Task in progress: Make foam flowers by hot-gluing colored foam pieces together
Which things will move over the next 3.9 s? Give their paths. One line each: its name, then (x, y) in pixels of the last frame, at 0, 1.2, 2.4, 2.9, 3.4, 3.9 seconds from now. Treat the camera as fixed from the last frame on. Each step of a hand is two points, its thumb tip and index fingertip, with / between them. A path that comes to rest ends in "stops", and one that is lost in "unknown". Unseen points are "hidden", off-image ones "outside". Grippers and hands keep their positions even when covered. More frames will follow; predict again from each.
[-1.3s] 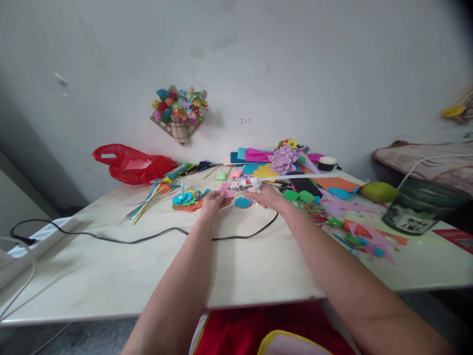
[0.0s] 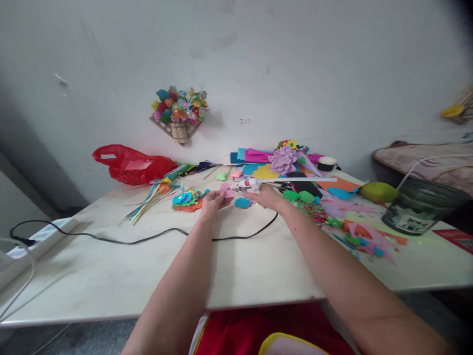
white hot glue gun: (246, 184) (246, 184) hidden (231, 208) stops
pink foam flower cutout: (226, 190) (226, 190) (214, 183) (217, 182) (222, 184) (225, 186)
left hand: (227, 192)/(224, 194) (227, 192)/(224, 194) (215, 187)/(213, 188) (218, 187)/(215, 188) (222, 189)/(219, 190) (224, 190)/(222, 191)

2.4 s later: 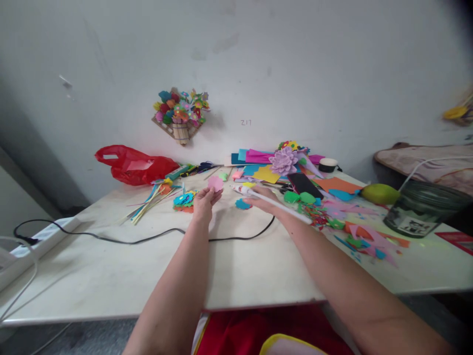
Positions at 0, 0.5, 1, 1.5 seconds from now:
pink foam flower cutout: (215, 183) (218, 183) (223, 185) (226, 186)
left hand: (216, 187)/(214, 189) (219, 188)/(216, 189) (223, 189)/(220, 191) (225, 191)/(223, 192)

